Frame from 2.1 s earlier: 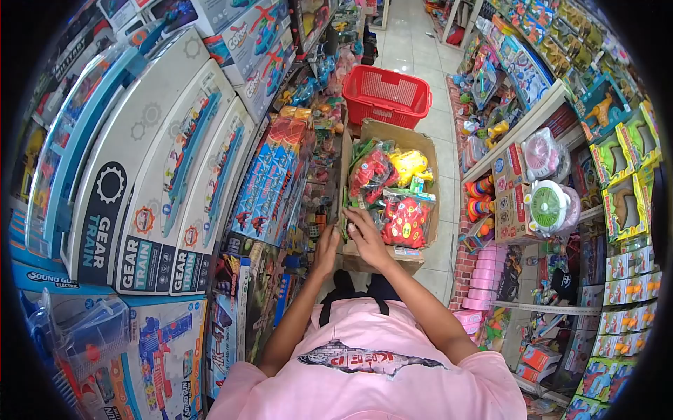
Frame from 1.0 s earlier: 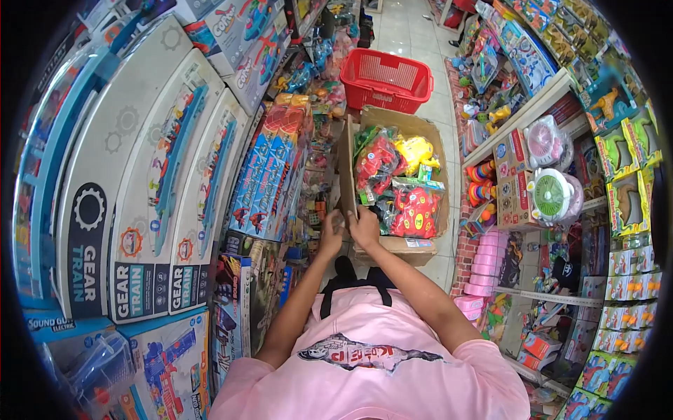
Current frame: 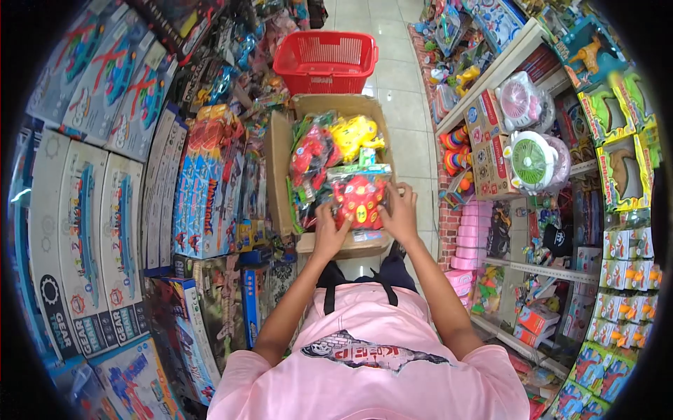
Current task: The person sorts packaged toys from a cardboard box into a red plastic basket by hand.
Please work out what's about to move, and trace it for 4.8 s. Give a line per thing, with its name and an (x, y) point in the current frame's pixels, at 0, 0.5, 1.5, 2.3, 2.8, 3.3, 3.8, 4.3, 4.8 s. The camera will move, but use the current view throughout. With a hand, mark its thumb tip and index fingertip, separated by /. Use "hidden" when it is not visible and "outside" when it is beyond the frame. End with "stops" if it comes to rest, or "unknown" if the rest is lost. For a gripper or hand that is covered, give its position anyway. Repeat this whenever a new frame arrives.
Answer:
bagged red toy frog: (361, 197) (405, 175) (453, 107) (375, 54) (368, 81) (372, 145) (373, 175) (347, 139) (335, 88)
bagged red toy frog: (313, 153) (313, 153) (313, 153) (313, 153) (313, 153) (313, 153) (324, 161) (333, 77) (337, 44)
left hand: (351, 217)/(337, 202) (409, 191)/(399, 193) (445, 88)/(440, 86) (361, 70)/(364, 69) (376, 82)/(346, 103) (384, 160)/(375, 175) (391, 192)/(383, 204) (360, 164)/(346, 161) (342, 98)/(331, 103)
right hand: (382, 209)/(391, 185) (425, 202)/(426, 171) (476, 101)/(468, 90) (387, 32)/(375, 31) (364, 56)/(342, 59) (345, 117)/(331, 118) (340, 140)/(329, 140) (341, 38)/(336, 51) (340, 13)/(335, 24)

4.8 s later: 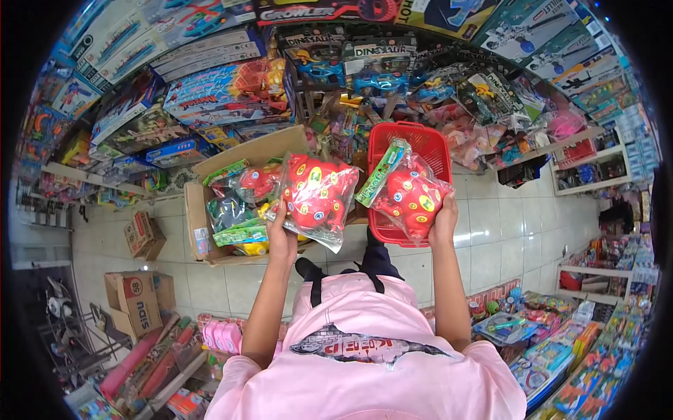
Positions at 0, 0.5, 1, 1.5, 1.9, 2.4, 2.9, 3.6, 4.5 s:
bagged red toy frog: (316, 196) (365, 192) (369, 207) (412, 191) (405, 180) (400, 173) stops
bagged red toy frog: (409, 193) (396, 209) (392, 212) (397, 210) stops
left hand: (281, 204)/(285, 193) (340, 206)/(333, 199) (347, 225)/(340, 221) (388, 185)/(381, 184) (399, 180)/(379, 172) (387, 186)/(384, 175) (385, 206)/(379, 208) (328, 350)/(332, 350) (205, 266)/(201, 261)
right hand: (453, 190)/(437, 186) (414, 184)/(414, 188) (411, 195)/(417, 191) (429, 172)/(415, 167) (415, 168)/(420, 171) (409, 184)/(410, 164) (457, 161)/(459, 156) (388, 261)/(395, 263) (239, 235)/(239, 224)

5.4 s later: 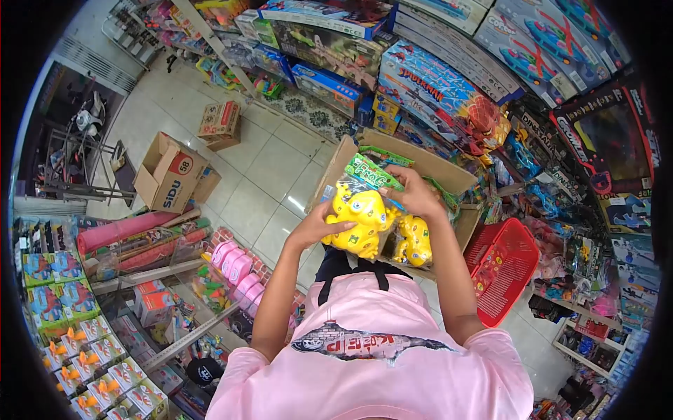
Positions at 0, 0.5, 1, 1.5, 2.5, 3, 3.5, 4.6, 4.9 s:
bagged yellow toy frog: (360, 213) (320, 215) (309, 205) (331, 208) hidden hidden hidden hidden hidden
bagged green toy frog: (367, 197) (368, 195) (379, 191) (403, 225) (383, 335) (415, 354) (496, 338) (499, 288) (482, 284)
left hand: (354, 225)/(354, 205) (307, 226)/(305, 212) (297, 218)/(293, 203) (330, 226)/(322, 210) (366, 358)/(367, 342) (401, 378)/(397, 358) (490, 356)/(482, 343) (499, 304)/(482, 299) (484, 300)/(476, 299)
right hand: (380, 190)/(379, 180) (376, 217)/(381, 212) (397, 205)/(401, 199) (435, 199)/(444, 191) (400, 322)/(405, 294) (436, 370)/(433, 343) (519, 343)/(515, 324) (514, 282)/(504, 270) (492, 275)/(482, 264)

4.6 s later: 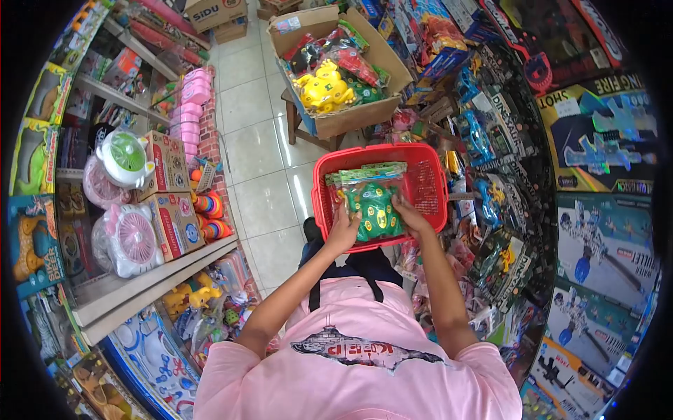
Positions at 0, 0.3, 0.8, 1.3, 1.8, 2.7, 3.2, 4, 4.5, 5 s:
bagged green toy frog: (373, 206) (361, 200) (361, 194) (361, 195) (354, 200) stops
left hand: (360, 212)/(345, 197) (348, 208)/(340, 204) (369, 214)/(346, 186) (358, 217)/(344, 185) (351, 223)/(323, 202) (265, 311)/(262, 313) (258, 327)/(262, 327) (200, 205)/(204, 208) (205, 128)/(204, 136) (237, 81)/(236, 85)
right hand: (392, 196)/(391, 191) (374, 188)/(373, 184) (368, 183)/(375, 185) (363, 189)/(369, 178) (363, 202)/(371, 194) (314, 258)/(315, 251) (333, 263)/(341, 266) (290, 174)/(294, 178) (298, 171)/(300, 178) (292, 154)/(290, 161)

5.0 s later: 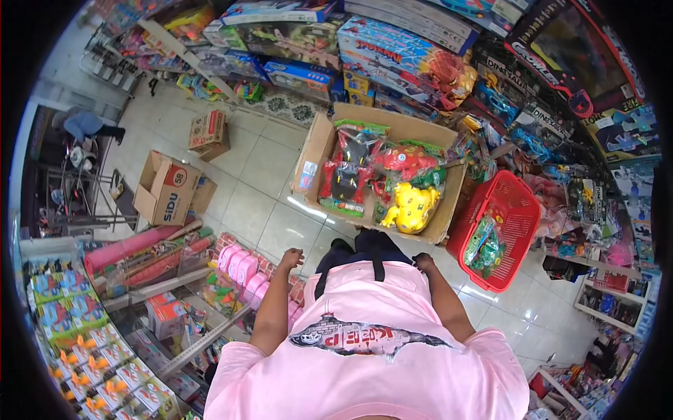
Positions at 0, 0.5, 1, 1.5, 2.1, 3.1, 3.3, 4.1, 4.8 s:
bagged red toy frog: (344, 189) (344, 189) (344, 189) (345, 186) (356, 139) (348, 158) (349, 161) (387, 203) (423, 248)
bagged yellow toy frog: (411, 207) (411, 207) (411, 207) (411, 207) (411, 207) (418, 202) (431, 204) (356, 183) (392, 279)
left hand: (303, 250)/(303, 252) (286, 190)/(287, 191) (321, 125)/(322, 123) (337, 169)/(341, 163) (319, 115)/(325, 99) (334, 151)/(343, 146) (337, 152)/(347, 144) (343, 154)/(358, 167) (375, 266)/(387, 243)
right hand: (410, 258)/(411, 262) (419, 252)/(418, 255) (427, 202)/(428, 209) (358, 180)/(376, 179) (380, 155)/(382, 155) (401, 202)/(434, 205) (419, 205)/(446, 204) (365, 211)/(348, 176) (401, 313)/(420, 296)

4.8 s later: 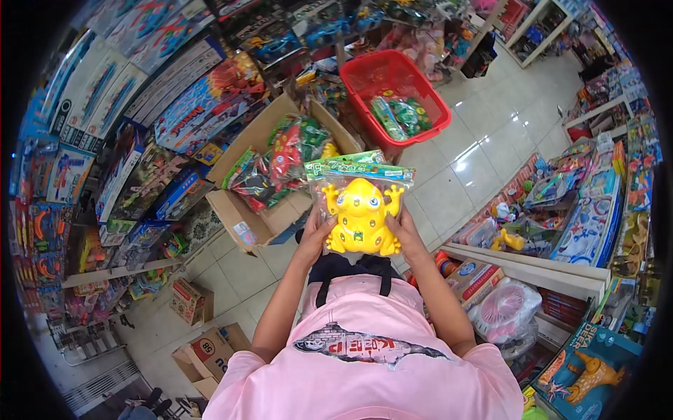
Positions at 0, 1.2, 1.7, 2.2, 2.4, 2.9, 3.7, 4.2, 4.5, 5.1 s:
bagged red toy frog: (345, 168) (381, 90) (360, 68) (323, 73) (326, 75) (349, 67) (388, 69) (382, 74) stops
bagged yellow toy frog: (361, 211) (415, 99) (416, 57) (383, 83) (379, 86) (381, 84) hidden hidden hidden hidden
left hand: (334, 219)/(327, 199) (392, 112)/(378, 104) (369, 82)/(347, 80) (334, 80)/(304, 91) (335, 84)/(305, 93) (352, 79)/(335, 83) (375, 82)/(370, 85) (381, 90)/(365, 87) (380, 95)/(362, 99) (408, 121)/(393, 115)
right hand: (385, 216)/(387, 192) (456, 109)/(445, 113) (434, 62)/(434, 62) (392, 76)/(394, 78) (384, 80)/(386, 77) (396, 83)/(400, 78) (403, 72)/(403, 75) (391, 79)/(397, 65) (393, 78)/(399, 66) (420, 108)/(425, 93)

